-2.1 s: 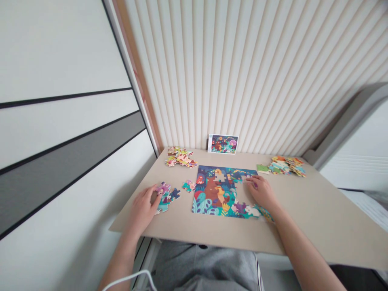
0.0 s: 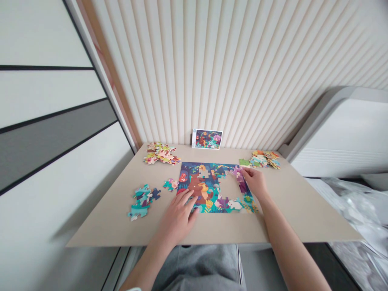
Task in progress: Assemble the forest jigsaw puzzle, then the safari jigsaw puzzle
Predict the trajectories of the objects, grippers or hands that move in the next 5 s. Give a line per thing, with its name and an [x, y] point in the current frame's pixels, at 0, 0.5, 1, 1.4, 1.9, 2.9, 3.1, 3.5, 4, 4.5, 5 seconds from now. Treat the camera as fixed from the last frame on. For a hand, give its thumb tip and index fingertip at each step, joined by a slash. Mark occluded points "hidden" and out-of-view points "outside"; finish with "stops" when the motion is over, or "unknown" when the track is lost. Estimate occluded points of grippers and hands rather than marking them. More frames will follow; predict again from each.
pink and teal puzzle piece: [171, 184] [171, 184] [171, 184] [171, 184] [171, 184] [171, 184] [171, 184] [171, 184] [171, 184] [173, 186] [211, 197]
left hand: [197, 209]/[200, 197] [197, 209]/[199, 198] [197, 209]/[199, 198] [197, 209]/[200, 198] [197, 209]/[199, 198] [197, 209]/[199, 198] [196, 209]/[199, 198] [196, 209]/[199, 198] [191, 204]/[196, 195] [174, 188]/[173, 181] [208, 204]/[211, 188]
right hand: [240, 171]/[239, 171] [235, 171]/[233, 172] [234, 172]/[233, 174] [233, 172]/[234, 175] [232, 172]/[234, 173] [227, 176]/[225, 174] [234, 174]/[229, 171] [244, 175]/[239, 173] [239, 175]/[235, 174] [242, 173]/[237, 171] [216, 191]/[212, 188]

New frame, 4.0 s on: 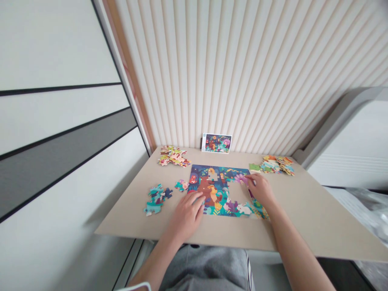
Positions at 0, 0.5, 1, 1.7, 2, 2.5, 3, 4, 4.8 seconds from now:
pink and teal puzzle piece: [182, 185] [184, 186] [219, 198] [251, 183] [247, 187] [242, 188] [238, 193] [235, 192] [197, 195]
left hand: [201, 204]/[205, 196] [184, 188]/[184, 182] [217, 206]/[220, 190] [210, 213]/[216, 204] [210, 214]/[216, 205] [210, 213]/[216, 204] [210, 214]/[215, 204] [210, 213]/[216, 204] [163, 200]/[157, 188]
right hand: [249, 179]/[245, 178] [252, 177]/[247, 175] [225, 194]/[221, 191] [253, 179]/[253, 186] [250, 185]/[250, 191] [246, 187]/[248, 193] [240, 190]/[244, 198] [238, 187]/[241, 194] [200, 191]/[205, 200]

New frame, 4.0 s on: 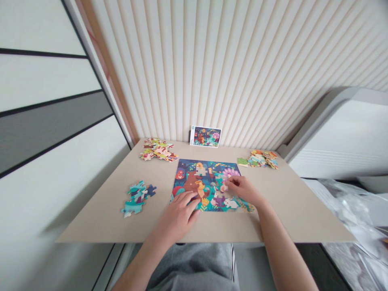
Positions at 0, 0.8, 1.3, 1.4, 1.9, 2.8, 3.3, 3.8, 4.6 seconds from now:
pink and teal puzzle piece: [223, 188] [183, 192] [162, 184] [163, 183] [164, 183] stops
light teal puzzle piece: [138, 190] [138, 190] [131, 194] [133, 193] [156, 187] [201, 183] [223, 187] stops
left hand: [197, 210]/[203, 201] [145, 199]/[138, 186] [136, 197]/[135, 182] [138, 197]/[137, 181] [148, 196]/[158, 176] [174, 199]/[185, 188] [180, 207]/[187, 203] stops
right hand: [226, 182]/[228, 189] [186, 187]/[191, 197] [162, 179]/[158, 177] [155, 182]/[149, 180] [167, 183]/[156, 179] [206, 186]/[202, 179] [226, 189]/[224, 183] [227, 191]/[225, 185] [231, 191]/[227, 189]

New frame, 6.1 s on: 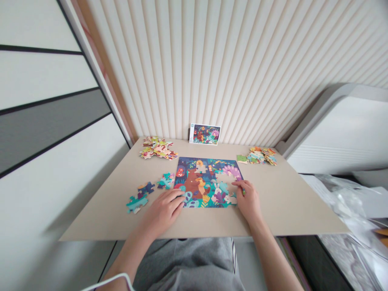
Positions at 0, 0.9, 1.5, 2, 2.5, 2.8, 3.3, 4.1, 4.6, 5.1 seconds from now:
left hand: [181, 203]/[187, 200] [181, 203]/[187, 200] [181, 203]/[187, 200] [181, 204]/[187, 200] [181, 203]/[187, 196] [181, 203]/[188, 196] [182, 203]/[188, 197] [182, 203]/[188, 198] [161, 217]/[168, 206] [137, 206]/[135, 192]
right hand: [240, 188]/[233, 185] [229, 195]/[218, 192] [229, 195]/[222, 196] [230, 195]/[221, 192] [227, 196]/[216, 190] [228, 194]/[218, 190] [239, 191]/[233, 190] [234, 192]/[226, 192] stops

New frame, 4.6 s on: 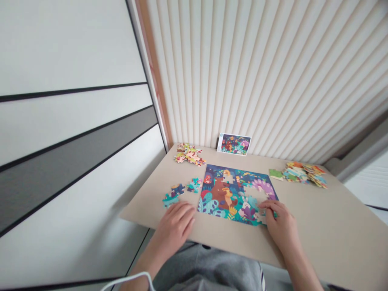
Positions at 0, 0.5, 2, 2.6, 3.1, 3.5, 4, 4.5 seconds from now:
teal and green striped puzzle piece: [170, 199] [172, 197] [266, 206] stops
dark blue puzzle piece: [178, 190] [178, 190] [178, 190] [178, 190] [178, 190] [178, 190] [179, 191] [231, 212]
left hand: [190, 218]/[196, 209] [171, 203]/[171, 191] [231, 220]/[237, 210] [231, 221]/[237, 210] [232, 220]/[238, 210] [195, 197]/[191, 183] [181, 194]/[176, 189] [230, 222]/[231, 199]
right hand: [268, 210]/[260, 209] [267, 209]/[259, 209] [272, 205]/[269, 202] [270, 206]/[269, 202] [272, 212]/[258, 205] [278, 212]/[268, 209] [275, 212]/[267, 210] [262, 218]/[255, 213]

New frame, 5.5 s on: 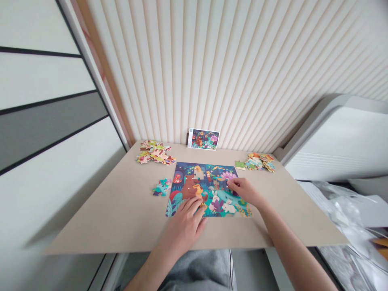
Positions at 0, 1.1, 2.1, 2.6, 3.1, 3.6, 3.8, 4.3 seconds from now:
dark blue puzzle piece: [224, 184] [221, 184] [221, 185] [221, 184] [221, 184] [222, 184] [221, 184] [222, 176]
left hand: [205, 219]/[209, 208] [206, 219]/[210, 208] [205, 219]/[209, 208] [205, 219]/[209, 208] [205, 219]/[209, 208] [206, 220]/[210, 207] [214, 221]/[215, 204] [227, 220]/[222, 200]
right hand: [228, 182]/[233, 192] [225, 184]/[226, 188] [226, 184]/[225, 187] [227, 183]/[225, 184] [227, 186]/[226, 185] [226, 183]/[226, 182] [225, 185]/[225, 183] [225, 177]/[224, 174]

